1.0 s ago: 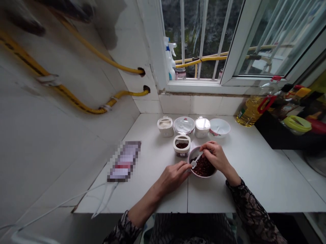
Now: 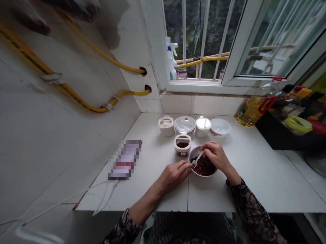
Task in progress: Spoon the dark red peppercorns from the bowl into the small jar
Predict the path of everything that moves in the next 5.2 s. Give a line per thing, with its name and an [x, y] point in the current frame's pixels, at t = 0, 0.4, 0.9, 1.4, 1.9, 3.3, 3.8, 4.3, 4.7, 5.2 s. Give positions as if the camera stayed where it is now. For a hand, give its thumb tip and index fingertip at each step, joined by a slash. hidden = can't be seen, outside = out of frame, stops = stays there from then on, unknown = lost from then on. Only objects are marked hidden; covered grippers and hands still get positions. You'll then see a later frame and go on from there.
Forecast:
small white plastic spoon: [199, 157] [201, 154] [201, 153] [191, 141] [203, 150] [202, 151] [189, 142] [202, 150] stops
right hand: [205, 149]/[201, 153] [207, 147]/[203, 150] [208, 146]/[204, 149] [200, 142]/[194, 140] [209, 145]/[205, 147] [210, 144]/[206, 146] [200, 144]/[193, 145] [206, 146]/[202, 148] stops

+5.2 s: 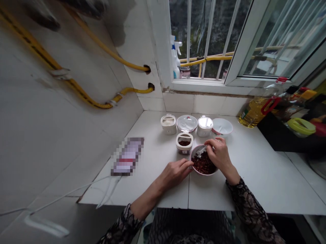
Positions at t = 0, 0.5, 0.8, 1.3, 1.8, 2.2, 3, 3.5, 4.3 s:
small white plastic spoon: [203, 150] [202, 152] [203, 151] [198, 137] [205, 146] [201, 151] [200, 138] [206, 147] [201, 151]
right hand: [208, 145]/[204, 147] [209, 145]/[204, 147] [210, 145]/[205, 147] [209, 138]/[205, 136] [214, 141]/[209, 143] [207, 147]/[202, 149] [211, 139]/[206, 138] [213, 142]/[209, 145] [206, 147]/[202, 150]

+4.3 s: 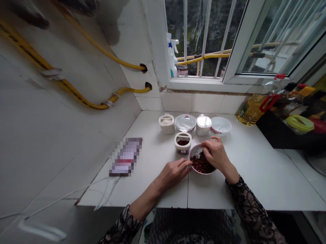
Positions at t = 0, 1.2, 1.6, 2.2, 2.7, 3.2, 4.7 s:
small white plastic spoon: [200, 150] [201, 150] [202, 150] [203, 141] [202, 149] [202, 149] [202, 146]
right hand: [205, 146]/[201, 149] [208, 145]/[203, 147] [209, 143]/[206, 144] [212, 139]/[206, 139] [206, 145]/[203, 148] [208, 144]/[203, 146] [209, 141]/[205, 142]

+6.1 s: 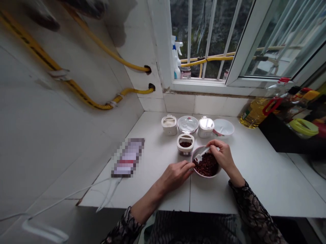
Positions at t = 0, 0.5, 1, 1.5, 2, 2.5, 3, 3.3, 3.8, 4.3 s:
small white plastic spoon: [204, 152] [205, 151] [194, 143] [206, 148] [203, 152] [205, 150] [194, 143] [208, 147] [205, 151] [204, 152]
left hand: [192, 170]/[194, 166] [192, 170]/[194, 166] [193, 171]/[195, 166] [194, 171]/[195, 166] [193, 168]/[195, 164] [193, 168]/[195, 163] [193, 168]/[195, 163] [192, 167]/[194, 160] [192, 167]/[195, 158] [193, 169]/[196, 165]
right hand: [212, 146]/[207, 148] [213, 145]/[209, 147] [204, 145]/[198, 144] [214, 144]/[210, 145] [209, 147]/[204, 150] [213, 144]/[209, 145] [206, 146]/[200, 146] [217, 142]/[212, 144] [211, 146]/[207, 149] [210, 147]/[205, 149]

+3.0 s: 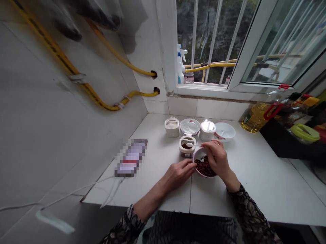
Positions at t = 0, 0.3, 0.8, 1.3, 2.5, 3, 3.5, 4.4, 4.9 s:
small white plastic spoon: [196, 145] [209, 149] [206, 154] [205, 154] [196, 145] [204, 155] [206, 154] [201, 141] [209, 151]
right hand: [207, 148]/[201, 148] [218, 145]/[213, 146] [212, 149]/[208, 152] [211, 149]/[206, 152] [206, 146]/[201, 146] [210, 150]/[206, 153] [214, 149]/[209, 150] [212, 142]/[208, 141] [216, 146]/[212, 148]

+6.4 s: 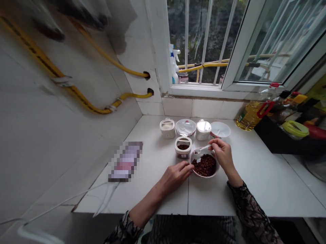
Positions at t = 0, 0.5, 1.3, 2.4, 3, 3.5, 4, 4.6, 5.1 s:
small white plastic spoon: [204, 148] [199, 144] [201, 155] [205, 150] [201, 155] [203, 154] [199, 143] [204, 151] [201, 155]
right hand: [212, 144]/[209, 144] [210, 144]/[205, 144] [208, 149]/[203, 152] [213, 144]/[208, 147] [208, 149]/[203, 151] [210, 148]/[206, 149] [209, 142]/[205, 141] [211, 146]/[207, 147] [207, 149]/[202, 151]

